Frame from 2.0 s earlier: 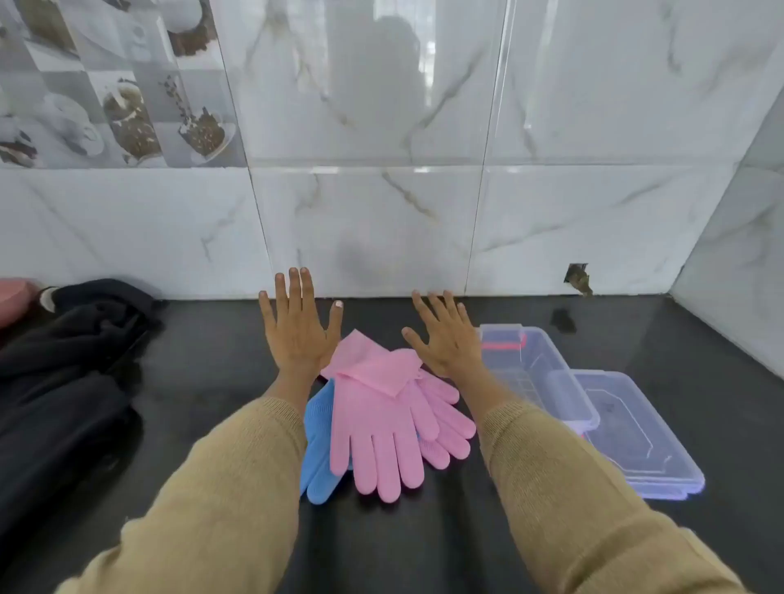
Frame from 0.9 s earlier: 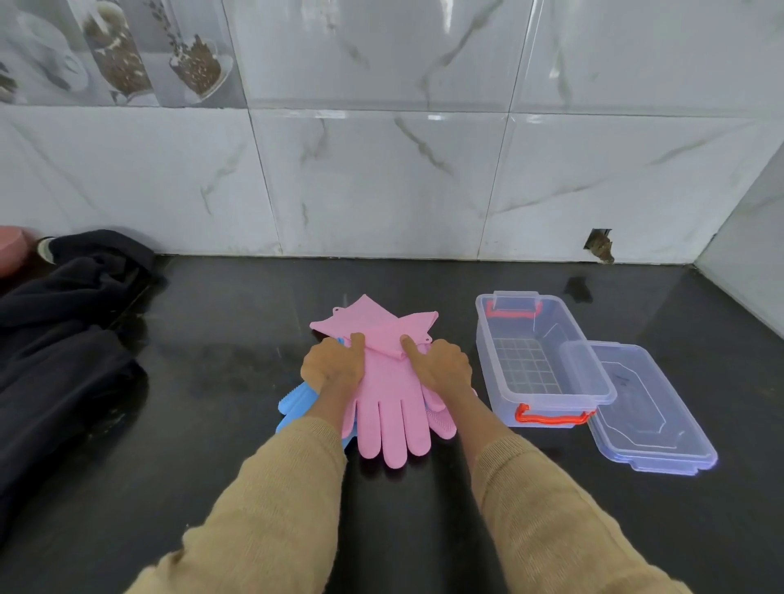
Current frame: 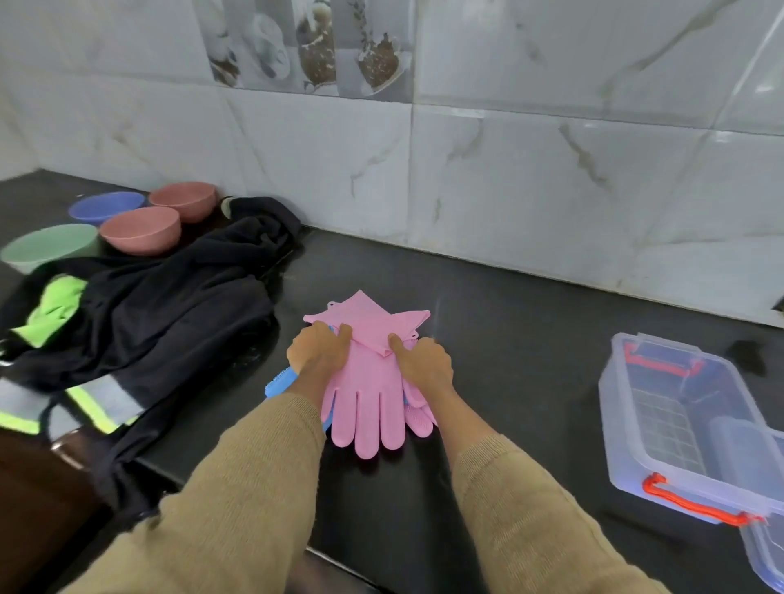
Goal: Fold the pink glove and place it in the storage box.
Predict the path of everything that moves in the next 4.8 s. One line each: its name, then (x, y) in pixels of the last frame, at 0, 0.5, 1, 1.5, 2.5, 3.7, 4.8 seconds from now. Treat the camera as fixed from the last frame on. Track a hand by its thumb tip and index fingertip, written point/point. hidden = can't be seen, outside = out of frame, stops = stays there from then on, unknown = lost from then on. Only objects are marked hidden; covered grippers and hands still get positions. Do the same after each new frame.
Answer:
pink silicone glove: (370, 380) (301, 372) (324, 360) (440, 320) (494, 420) (467, 394) (467, 410)
pink silicone glove: (414, 398) (344, 384) (335, 329) stops
blue silicone glove: (284, 385) (219, 390) (258, 380) stops
left hand: (339, 326)/(326, 344) (273, 324)/(254, 332) (338, 298)/(323, 346) (459, 287)/(465, 296) (484, 416)/(492, 416) (462, 339)/(435, 303) (461, 373)/(449, 340)
right hand: (393, 335)/(406, 357) (329, 325)/(357, 333) (375, 290)/(368, 298) (510, 310)/(502, 300) (522, 399)/(517, 338) (491, 361)/(503, 346) (494, 365)/(485, 352)

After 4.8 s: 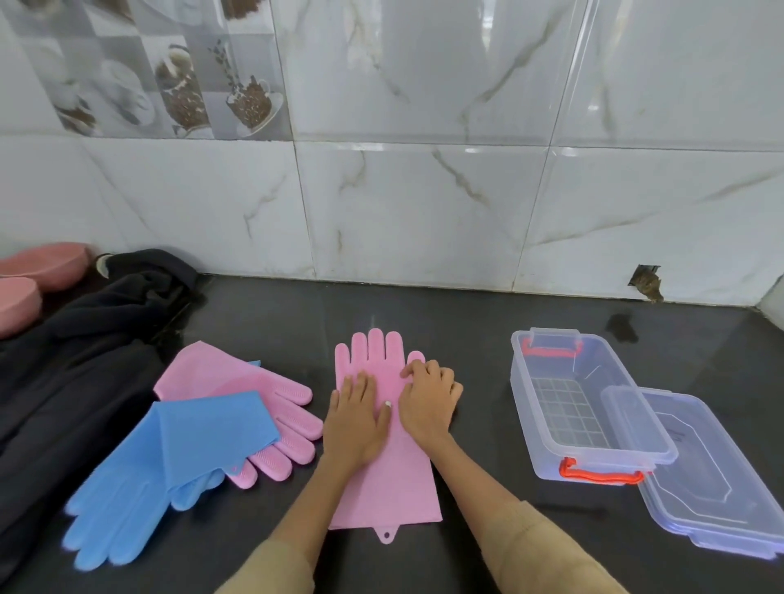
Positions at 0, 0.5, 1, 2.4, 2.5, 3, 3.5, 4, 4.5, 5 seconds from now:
pink silicone glove: (387, 438) (379, 440) (369, 442) stops
pink silicone glove: (239, 389) (239, 389) (252, 387) (411, 361) (417, 370) (438, 409) (445, 382) (455, 416) (483, 423) (488, 440)
right hand: (414, 384)/(404, 373) (286, 403)/(304, 385) (305, 346)/(302, 347) (433, 357)/(416, 328) (426, 352)/(398, 325) (463, 363)/(447, 335) (420, 344)/(417, 348) (467, 370)/(477, 365) (499, 376)/(498, 359) (518, 391)/(520, 395)

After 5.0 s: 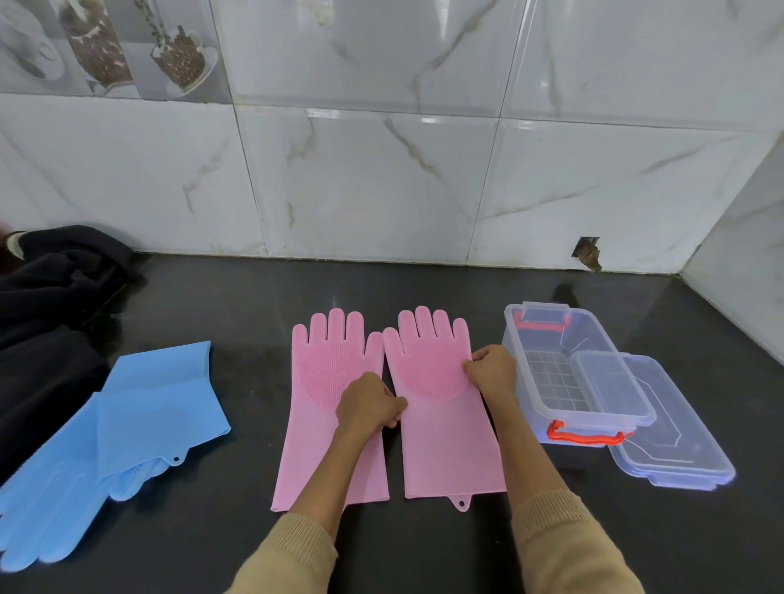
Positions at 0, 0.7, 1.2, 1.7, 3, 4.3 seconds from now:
pink silicone glove: (323, 414) (323, 414) (323, 414) (323, 414) (323, 414) (445, 394)
blue silicone glove: (103, 443) (103, 443) (103, 443) (104, 447) (144, 423) (166, 417)
left hand: (400, 398)/(398, 413) (390, 394)/(393, 406) (260, 373)/(257, 382) (187, 434)/(187, 419) (252, 368)/(209, 335) (407, 357)/(413, 345)
right hand: (470, 358)/(472, 362) (451, 355)/(458, 340) (333, 365)/(324, 348) (220, 413)/(194, 390) (360, 363)/(355, 348) (466, 362)/(471, 349)

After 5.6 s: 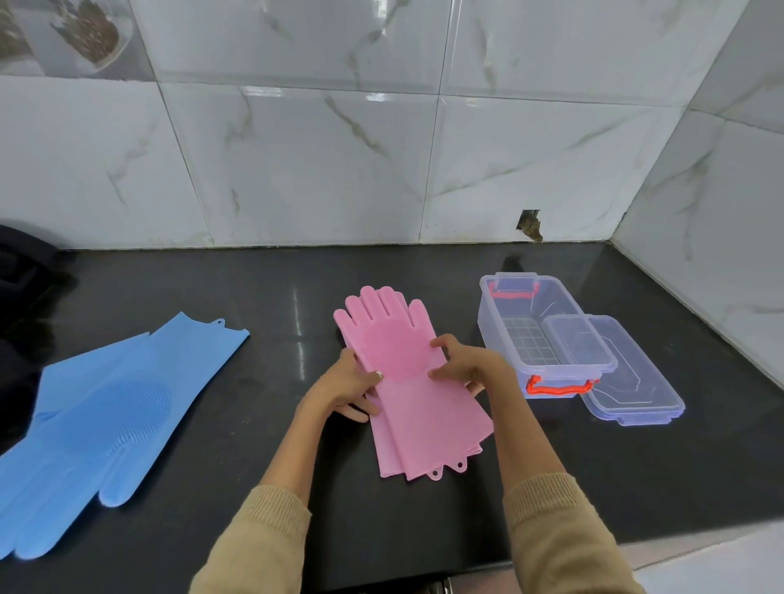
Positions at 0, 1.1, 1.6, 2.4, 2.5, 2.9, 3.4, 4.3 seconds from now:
pink silicone glove: (412, 382) (398, 381) (399, 385) (376, 393) (376, 394) (376, 396) (375, 395) (369, 389)
pink silicone glove: (390, 447) (399, 388) (399, 391) (374, 401) stops
left hand: (380, 373)/(366, 357) (364, 376)/(357, 383) (364, 371)/(345, 378) (340, 384)/(333, 394) (338, 385)/(334, 393) (338, 386)/(327, 393) (323, 386)/(335, 389) (303, 426)/(332, 400)
right hand: (431, 378)/(433, 348) (441, 362)/(444, 369) (435, 369)/(440, 374) (415, 370)/(422, 390) (416, 372)/(423, 390) (412, 379)/(415, 372) (429, 380)/(415, 382) (418, 386)/(397, 382)

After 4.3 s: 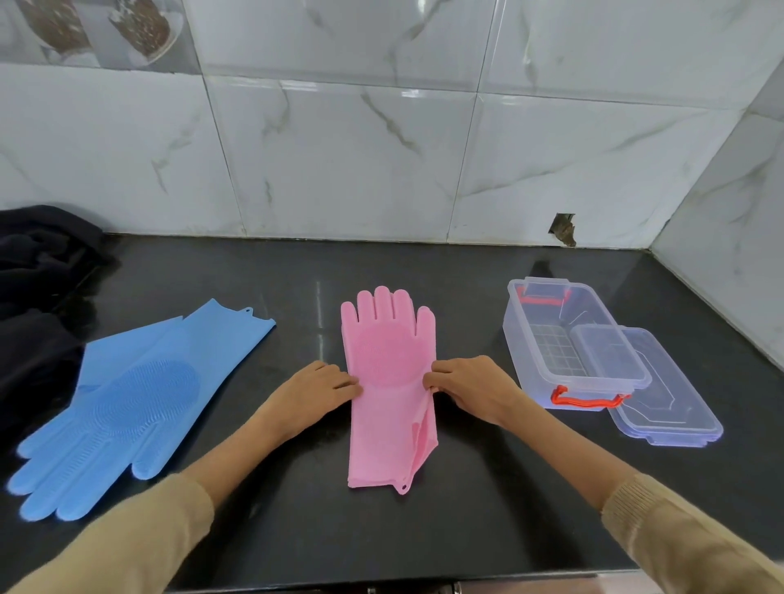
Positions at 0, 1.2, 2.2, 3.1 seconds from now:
pink silicone glove: (391, 387) (382, 326) (381, 324) (366, 330)
pink silicone glove: (391, 394) (388, 333) (384, 330) (369, 335)
left hand: (322, 417)/(352, 394) (347, 347)/(351, 360) (354, 329)/(335, 346) (333, 333)/(320, 329)
right hand: (439, 387)/(417, 381) (427, 335)/(428, 348) (417, 318)/(434, 334) (403, 325)/(396, 333)

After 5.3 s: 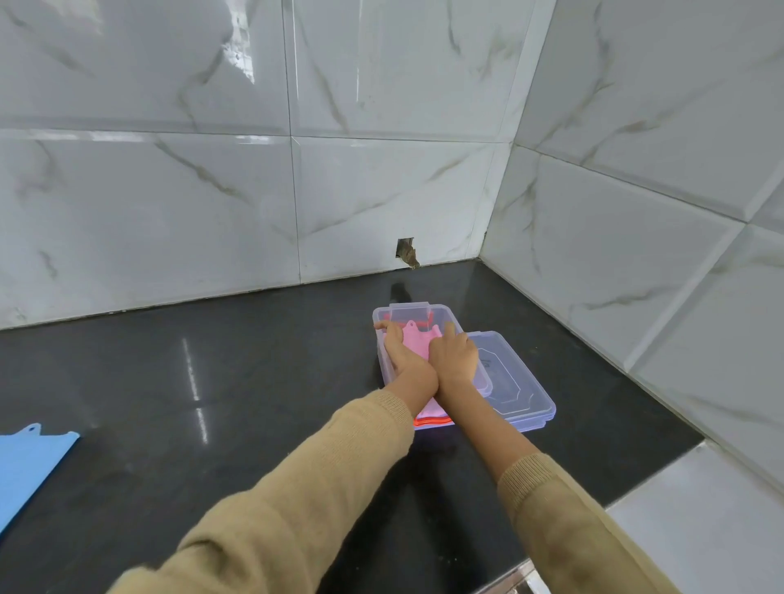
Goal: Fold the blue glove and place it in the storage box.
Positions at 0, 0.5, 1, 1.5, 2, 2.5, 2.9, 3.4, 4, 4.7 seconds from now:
pink silicone glove: (421, 343) (414, 383) (419, 368) stops
blue silicone glove: (24, 465) (24, 465) (24, 465) outside outside (36, 505) (100, 492) (151, 472) (204, 462) (274, 422)
left hand: (413, 364)/(401, 353) (406, 355)/(401, 318) (210, 378)/(186, 331) (10, 515)/outside (101, 469)/(101, 457) (208, 432)/(214, 420) (219, 456)/(212, 474) (151, 448)/(123, 459) (161, 431)/(152, 449) (235, 384)/(236, 395)
right hand: (434, 358)/(438, 337) (416, 344)/(428, 319) (219, 367)/(217, 333) (79, 496)/(65, 482) (119, 451)/(89, 439) (232, 423)/(225, 431) (253, 412)/(257, 422) (202, 397)/(206, 403) (262, 399)/(275, 411) (328, 378)/(329, 390)

